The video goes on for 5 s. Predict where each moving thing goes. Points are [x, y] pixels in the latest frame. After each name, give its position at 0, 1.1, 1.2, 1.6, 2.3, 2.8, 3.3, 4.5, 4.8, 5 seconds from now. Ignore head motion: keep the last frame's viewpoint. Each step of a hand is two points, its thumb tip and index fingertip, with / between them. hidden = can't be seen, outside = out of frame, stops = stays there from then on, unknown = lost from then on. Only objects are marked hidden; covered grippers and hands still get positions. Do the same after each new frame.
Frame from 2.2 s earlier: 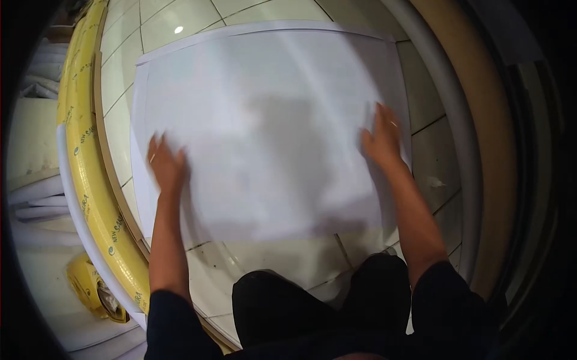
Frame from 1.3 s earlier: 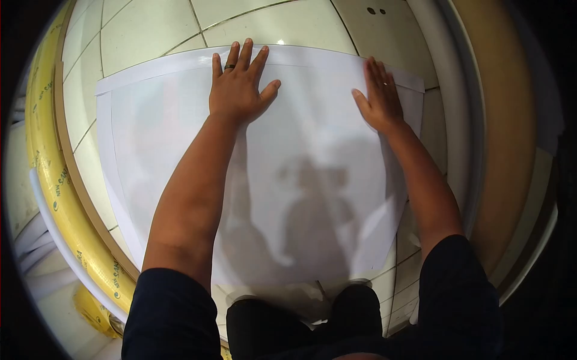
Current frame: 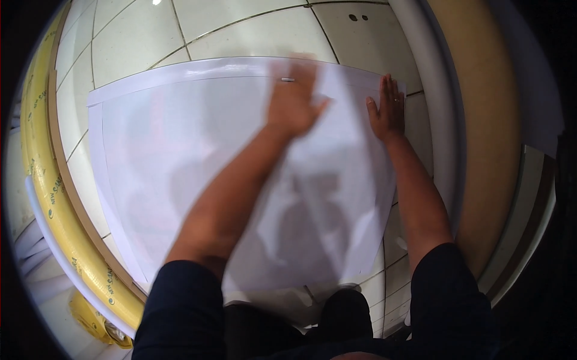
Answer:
right hand: [372, 99]/[388, 78] [265, 49]/[288, 25] [247, 49]/[264, 24] [367, 58]/[385, 41] [374, 61]/[387, 46] [366, 53]/[381, 37] [385, 98]/[396, 94] [380, 78]/[374, 80] [333, 123]/[325, 118] [342, 217]/[339, 212]

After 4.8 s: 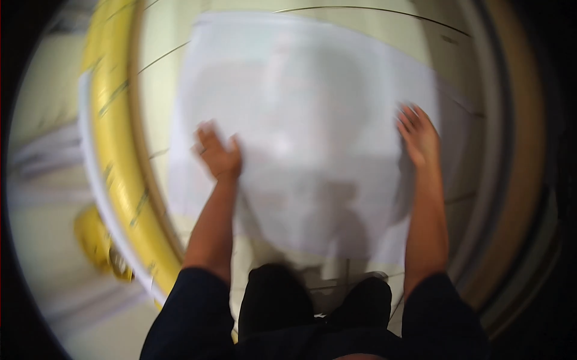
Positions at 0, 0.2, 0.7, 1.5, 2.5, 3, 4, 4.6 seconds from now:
large white banner sheet: [311, 139] [311, 139] [313, 125] [308, 147] [309, 106] [359, 97] [269, 111] [278, 123]
left hand: [231, 136]/[208, 121] [239, 130]/[214, 116] [178, 177]/[163, 175] [174, 226]/[172, 226] [194, 241]/[194, 237] [263, 190]/[243, 181] [204, 239]/[201, 238] [333, 247]/[345, 232]
right hand: [419, 112]/[411, 108] [402, 199]/[399, 195] [390, 244]/[390, 243] [381, 239]/[382, 237] [433, 154]/[443, 150] [389, 226]/[412, 224] [379, 226]/[393, 221] [381, 237]/[392, 231]

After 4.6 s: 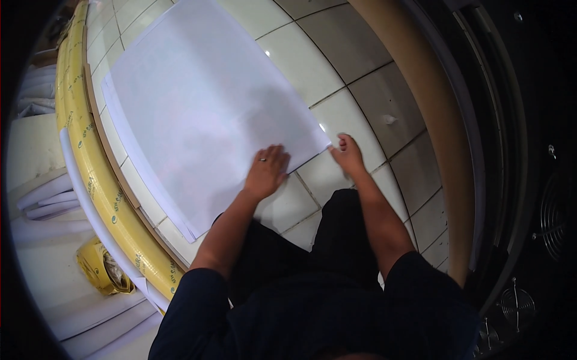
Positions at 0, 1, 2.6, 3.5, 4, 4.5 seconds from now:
small translucent glue bottle: [388, 120] [388, 120] [310, 67] outside [233, 27] [310, 123]
right hand: [329, 147]/[339, 137] [324, 146]/[330, 135] [319, 72]/[323, 67] [215, 1]/outside [249, 41]/[258, 44] [318, 139]/[323, 141]

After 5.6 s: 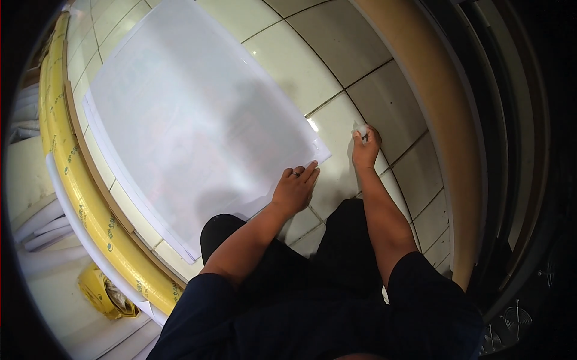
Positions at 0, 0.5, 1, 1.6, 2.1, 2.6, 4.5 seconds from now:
large white banner sheet: [194, 121] [194, 121] [191, 121] [180, 125] [182, 124] [182, 122] [173, 132]
small translucent glue bottle: [362, 131] [365, 139] [365, 139] [365, 139] [365, 139] [365, 139] [239, 76]
left hand: [309, 188]/[314, 171] [309, 189]/[311, 175] [297, 118]/[299, 112] [269, 117]/[257, 96] unknown
right hand: [355, 133]/[362, 127] [335, 153]/[352, 150] [313, 166]/[317, 161] [311, 172]/[310, 169] [310, 170]/[310, 170] [312, 170]/[312, 169] [248, 88]/[244, 82]

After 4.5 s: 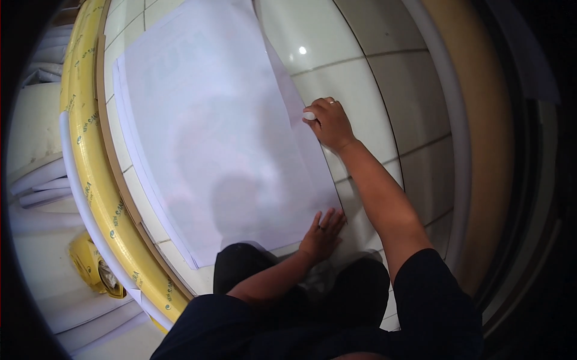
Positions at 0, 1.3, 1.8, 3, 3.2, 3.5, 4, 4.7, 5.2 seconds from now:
large white banner sheet: [212, 130] [210, 120] [219, 120] [220, 123] stops
small translucent glue bottle: [310, 115] [304, 112] [309, 114] outside outside outside [256, 8] [288, 69] [284, 74]
left hand: [340, 240]/[343, 218] outside outside [278, 32]/[268, 16] [307, 71]/[285, 51] outside outside [291, 39]/[265, 23] outside
right hand: [311, 123]/[309, 116] [315, 128]/[309, 116] [317, 132]/[310, 118] outside outside outside [263, 27]/[262, 20] [295, 89]/[289, 79] [292, 95]/[287, 84]

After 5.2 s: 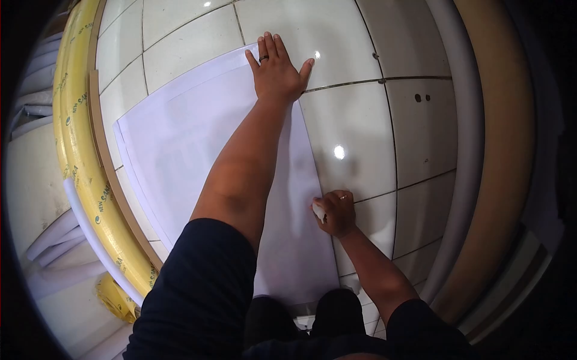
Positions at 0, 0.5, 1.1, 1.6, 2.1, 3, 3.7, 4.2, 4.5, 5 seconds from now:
large white banner sheet: [230, 175] [230, 175] [230, 175] [230, 175] [230, 175] [230, 175] [230, 175] [254, 189] [252, 180] [265, 158]
small translucent glue bottle: [319, 211] [320, 213] [321, 212] [320, 205] [334, 281] [336, 286] [336, 286] [345, 283] [344, 280] [251, 294]
right hand: [318, 208]/[316, 201] [320, 208]/[317, 201] [320, 207]/[318, 200] [325, 203]/[318, 197] [335, 275]/[331, 272] [335, 285]/[334, 282] [332, 286]/[335, 283] [339, 280]/[342, 280] [339, 278]/[342, 276] [257, 299]/[255, 293]

